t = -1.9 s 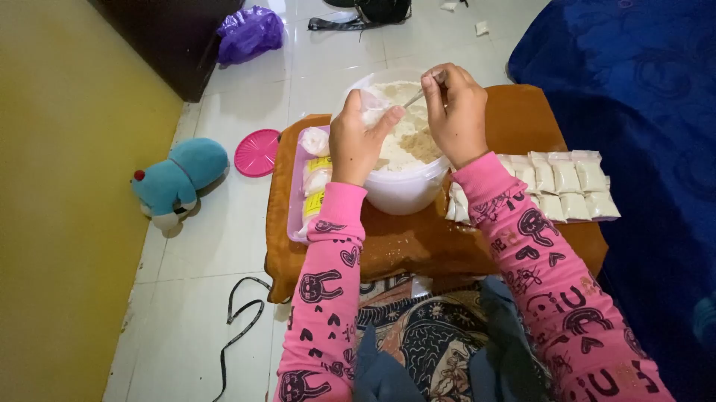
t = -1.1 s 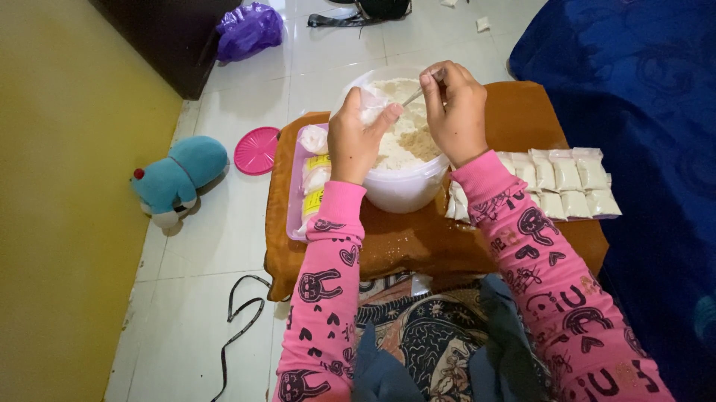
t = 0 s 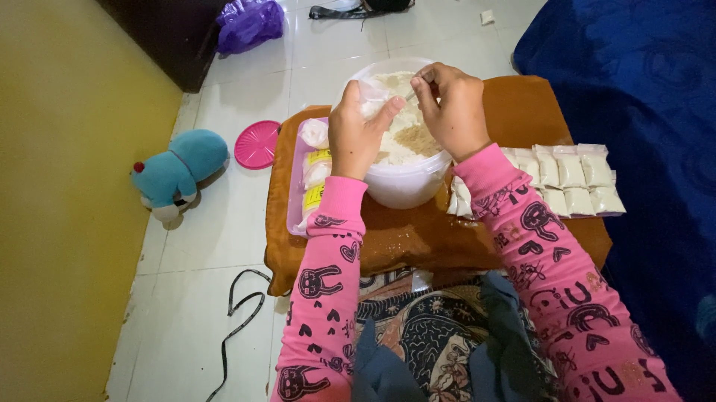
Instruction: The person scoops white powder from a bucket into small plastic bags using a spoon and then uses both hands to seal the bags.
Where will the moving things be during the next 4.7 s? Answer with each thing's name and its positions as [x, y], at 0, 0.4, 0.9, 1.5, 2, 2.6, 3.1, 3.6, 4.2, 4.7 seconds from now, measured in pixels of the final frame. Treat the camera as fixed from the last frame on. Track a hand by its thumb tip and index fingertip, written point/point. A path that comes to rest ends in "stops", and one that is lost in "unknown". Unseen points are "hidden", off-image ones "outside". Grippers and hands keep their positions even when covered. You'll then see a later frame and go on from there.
metal spoon: [411, 95] [418, 92] [465, 67] [436, 71] [430, 66] [417, 87] stops
small clear plastic bag: [371, 100] [372, 100] [386, 106] [388, 113] [382, 104] [377, 101] stops
left hand: [402, 100]/[373, 103] [402, 100]/[375, 105] [409, 112]/[379, 111] [417, 122]/[384, 117] [406, 107]/[374, 108] [401, 104]/[376, 111] [397, 99]/[379, 108] [406, 104]/[376, 113] stops
right hand: [418, 81]/[421, 81] [433, 69]/[434, 74] [507, 27]/[504, 34] [454, 41]/[455, 43] [448, 46]/[453, 47] [434, 67]/[434, 71] stops

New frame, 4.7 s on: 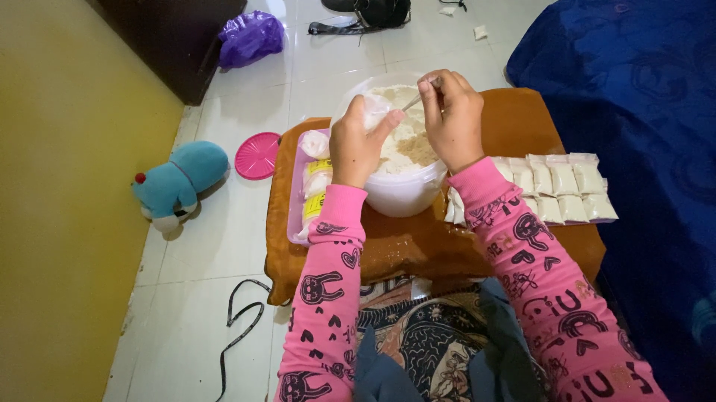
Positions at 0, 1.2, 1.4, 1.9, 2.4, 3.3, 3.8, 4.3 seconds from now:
metal spoon: [413, 102] [410, 106] [412, 106] [428, 97] [462, 76] [431, 77] [409, 98] [411, 100]
small clear plastic bag: [375, 109] [370, 108] [371, 109] [374, 110] [387, 118] [379, 115] [372, 113] [374, 110]
left hand: [400, 113]/[371, 124] [397, 110]/[369, 116] [397, 109]/[372, 116] [397, 112]/[370, 118] [407, 126]/[376, 130] [401, 119]/[370, 125] [396, 113]/[370, 117] [397, 114]/[369, 118]
right hand: [424, 85]/[424, 86] [422, 89]/[421, 93] [426, 86]/[426, 89] [449, 71]/[448, 75] [510, 34]/[505, 40] [453, 60]/[457, 61] [424, 82]/[422, 86] [420, 84]/[420, 88]

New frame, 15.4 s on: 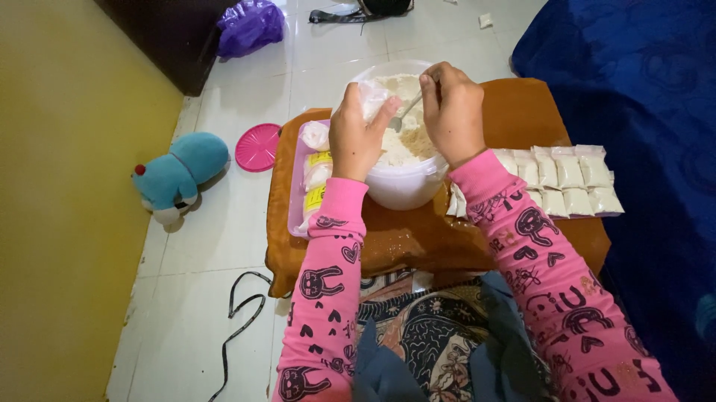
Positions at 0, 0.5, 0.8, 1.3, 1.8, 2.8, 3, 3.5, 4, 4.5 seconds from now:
right hand: [427, 80]/[428, 82] [441, 70]/[439, 74] stops

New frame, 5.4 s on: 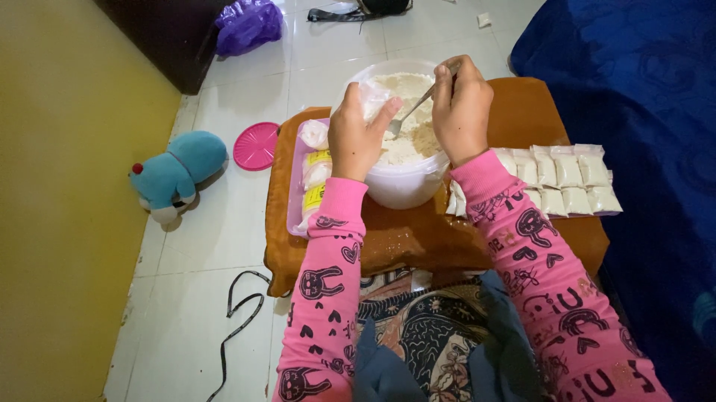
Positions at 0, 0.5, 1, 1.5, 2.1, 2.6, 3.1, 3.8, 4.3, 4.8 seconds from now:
metal spoon: [421, 100] [420, 101] [428, 90] [464, 53] [424, 72] [452, 49] [407, 96] [418, 93] [477, 52] [432, 71]
small clear plastic bag: [373, 98] [372, 99] [376, 102] [384, 105] [383, 110] [370, 101] [369, 98] [371, 103] [383, 108] [385, 110]
left hand: [397, 100]/[369, 100] [398, 101]/[369, 97] [401, 103]/[370, 104] [403, 112]/[373, 105] [408, 118]/[374, 102] [389, 105]/[372, 95] [393, 103]/[366, 93] [397, 105]/[370, 102] [404, 113]/[374, 106] [408, 116]/[377, 110]
right hand: [442, 69]/[442, 74] [441, 69]/[441, 74] [451, 57]/[450, 64] [513, 6]/[509, 16] [444, 45]/[441, 46] [488, 14]/[485, 15] [418, 79]/[418, 79] [441, 66]/[439, 69] [525, 9]/[520, 20] [450, 39]/[451, 41]

